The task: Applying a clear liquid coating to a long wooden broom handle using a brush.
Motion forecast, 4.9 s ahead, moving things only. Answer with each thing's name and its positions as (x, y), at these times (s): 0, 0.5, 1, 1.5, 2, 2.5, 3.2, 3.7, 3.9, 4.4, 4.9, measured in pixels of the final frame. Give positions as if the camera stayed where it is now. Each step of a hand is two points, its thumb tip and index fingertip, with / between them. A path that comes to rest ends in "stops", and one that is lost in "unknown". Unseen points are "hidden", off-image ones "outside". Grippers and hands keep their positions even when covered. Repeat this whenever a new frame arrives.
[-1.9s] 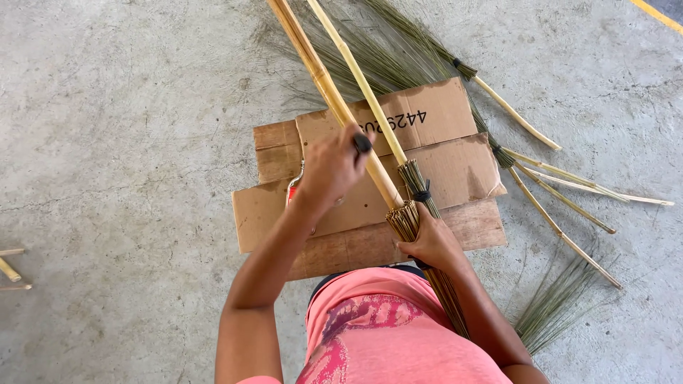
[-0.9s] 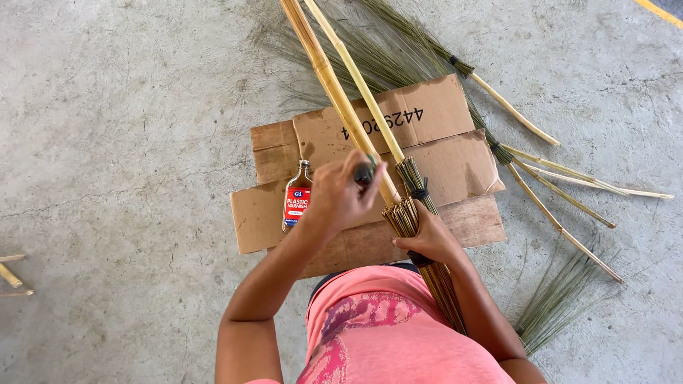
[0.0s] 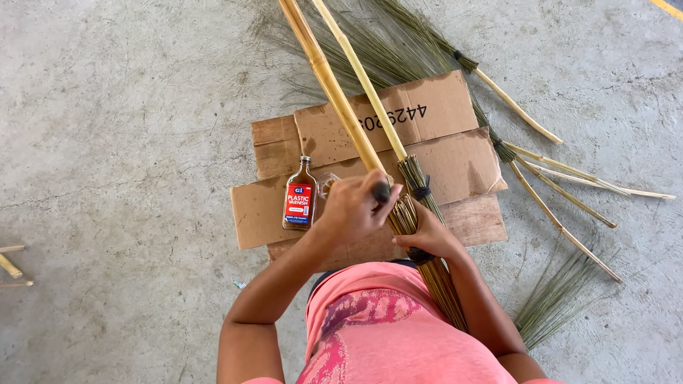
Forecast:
stick broom with thick bamboo handle: (393, 196) (399, 199) (401, 200) (396, 200) (397, 204) (401, 203) (404, 203) (401, 203) (399, 201) (405, 204) (413, 215)
green and black paintbrush: (381, 192) (367, 181) (367, 178) (357, 181) (342, 190) (354, 194) (335, 169) (337, 164) (357, 177) (333, 191) (370, 223)
left hand: (395, 185)/(377, 187) (384, 182)/(370, 181) (386, 180)/(372, 177) (381, 179)/(363, 179) (365, 181)/(351, 183) (369, 189)/(358, 193) (358, 164)/(343, 170) (357, 156)/(342, 161) (377, 175)/(361, 180) (351, 186)/(347, 190) (421, 246)/(384, 231)
right hand: (395, 242)/(397, 201) (411, 238)/(390, 211) (417, 237)/(389, 218) (397, 235)/(409, 206) (401, 245)/(401, 215) (422, 242)/(389, 225) (425, 239)/(391, 222) (422, 239)/(389, 223) (420, 231)/(391, 215) (424, 238)/(397, 215) (419, 268)/(428, 233)

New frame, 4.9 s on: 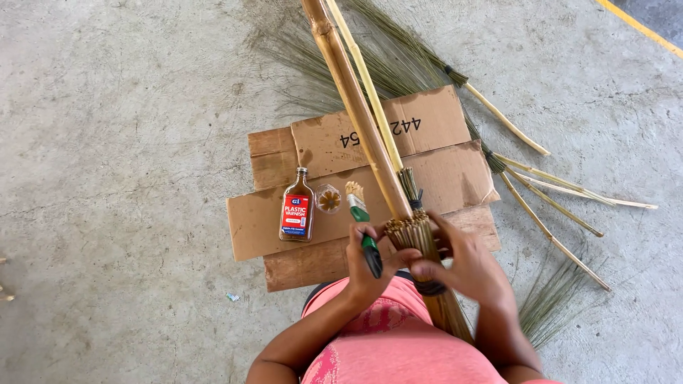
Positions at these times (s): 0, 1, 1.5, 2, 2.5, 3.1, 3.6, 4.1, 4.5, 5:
stick broom with thick bamboo handle: (404, 220) (418, 206) (418, 202) (406, 195) (397, 196) (397, 195) (391, 199) (391, 198) (392, 196) (401, 198)
green and black paintbrush: (363, 227) (325, 190) (326, 185) (284, 154) (351, 168) (347, 173) (381, 155) (350, 142) (258, 68) (370, 205)
left hand: (413, 250)/(376, 235) (340, 188)/(331, 187) (337, 185)/(328, 185) (293, 145)/(294, 152) (375, 168)/(358, 169) (368, 162)/(355, 168) (397, 155)/(379, 157) (367, 131)/(354, 140) (278, 68)/(276, 65) (391, 219)/(374, 207)
right hand: (411, 272)/(419, 239) (415, 261)/(419, 228) (414, 256)/(418, 224) (411, 248)/(414, 217) (404, 252)/(405, 217) (409, 249)/(405, 208) (398, 255)/(402, 211) (401, 252)/(394, 222) (404, 243)/(401, 215) (424, 247)/(396, 221)

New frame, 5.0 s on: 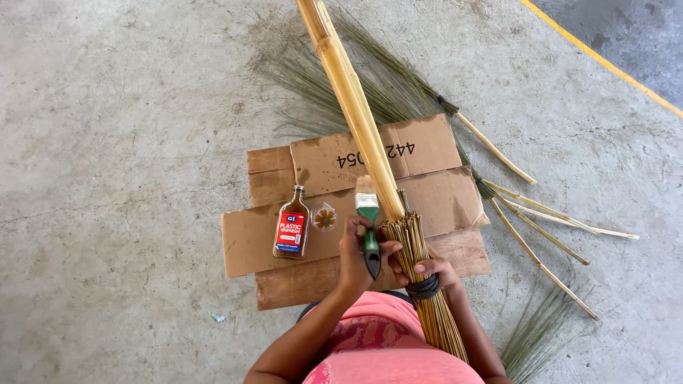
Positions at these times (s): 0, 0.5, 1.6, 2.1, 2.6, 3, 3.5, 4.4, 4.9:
stick broom with thick bamboo handle: (398, 219) (402, 240) (396, 225) (393, 228) (389, 230) (390, 228) (386, 232) (387, 231) (397, 229)
green and black paintbrush: (368, 224) (357, 231) (360, 210) (356, 208) (339, 174) (328, 174) (325, 136) (366, 127) (317, 152)
left hand: (389, 239)/(373, 226) (374, 237)/(365, 228) (367, 214)/(370, 207) (364, 209)/(361, 203) (356, 170)/(338, 172) (341, 159)/(331, 165) (347, 130)/(332, 140) (377, 130)/(365, 123) (334, 145)/(325, 147)
right hand: (420, 267)/(393, 241) (413, 297)/(412, 253) (400, 283)/(403, 244) (397, 285)/(400, 243) (397, 286)/(400, 238) (397, 285)/(399, 237) (394, 285)/(398, 234) (397, 284)/(398, 239) (423, 280)/(389, 251)

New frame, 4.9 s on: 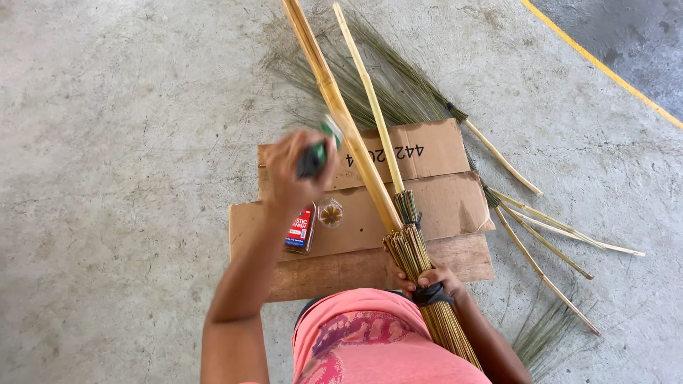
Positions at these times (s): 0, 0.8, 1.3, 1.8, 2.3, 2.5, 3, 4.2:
green and black paintbrush: (319, 150) (339, 201) (325, 205) (322, 205) (332, 224) (332, 202) (320, 152) (321, 126)
left hand: (335, 144)/(327, 146) (349, 197)/(344, 204) (332, 203)/(325, 200) (329, 200)/(322, 203) (336, 220)/(335, 224) (338, 198)/(335, 201) (330, 156)/(323, 160) (334, 115)/(324, 121)
right hand: (419, 282)/(387, 252) (424, 281)/(384, 253) (429, 277)/(392, 247) (429, 280)/(392, 249) (433, 274)/(390, 249) (435, 276)/(392, 252) (432, 277)/(391, 250) (420, 280)/(385, 250)

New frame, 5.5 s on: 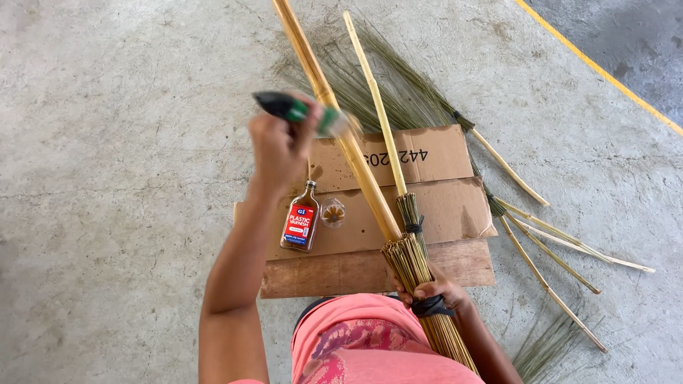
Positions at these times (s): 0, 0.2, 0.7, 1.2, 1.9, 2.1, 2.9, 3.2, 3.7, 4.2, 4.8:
stick broom with thick bamboo handle: (395, 240) (396, 238) (398, 236) (399, 233) (406, 233) (404, 237) (410, 229) (440, 244) (441, 220) (410, 232) (406, 230)
green and black paintbrush: (304, 113) (319, 121) (334, 180) (336, 193) (324, 205) (333, 177) (367, 248) (379, 264) (327, 211) (330, 214) (326, 210)
left hand: (314, 107)/(315, 110) (336, 120)/(330, 121) (344, 176)/(345, 179) (341, 189)/(341, 191) (328, 203)/(327, 200) (340, 178)/(340, 174) (413, 266)/(382, 250) (421, 285)/(400, 285) (336, 210)/(334, 204) (339, 210)/(333, 210) (336, 204)/(329, 204)
right hand: (417, 293)/(395, 272) (419, 293)/(398, 273) (423, 286)/(386, 265) (431, 282)/(391, 264) (443, 277)/(406, 261) (440, 283)/(401, 265) (409, 280)/(422, 242) (427, 286)/(425, 247) (425, 251)/(436, 228) (406, 263)/(418, 239) (403, 262)/(414, 237)

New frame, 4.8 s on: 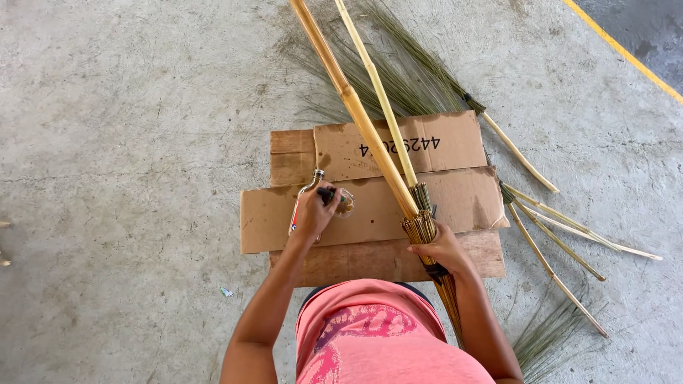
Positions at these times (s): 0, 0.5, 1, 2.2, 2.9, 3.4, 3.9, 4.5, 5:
stick broom with thick bamboo handle: (413, 217) (429, 218) (421, 230) (405, 244) (424, 225) (418, 232) (419, 205) (416, 210) (419, 220)
green and black paintbrush: (332, 197) (297, 111) (339, 78) (314, 113) (393, 225) (369, 217) (340, 206) (341, 200) (303, 128)
left hand: (342, 191)/(335, 191) (306, 100)/(304, 111) (347, 76)/(340, 71) (326, 109)/(318, 113) (425, 250)/(404, 225) (386, 225)/(385, 211) (356, 203)/(350, 203) (352, 200)/(343, 197) (310, 127)/(305, 127)
right hand: (410, 250)/(421, 224) (428, 251)/(446, 224) (425, 265)/(442, 233) (413, 281)/(402, 263) (450, 248)/(411, 247) (421, 264)/(417, 233) (414, 237)/(421, 217) (412, 243)/(415, 224) (417, 255)/(423, 232)

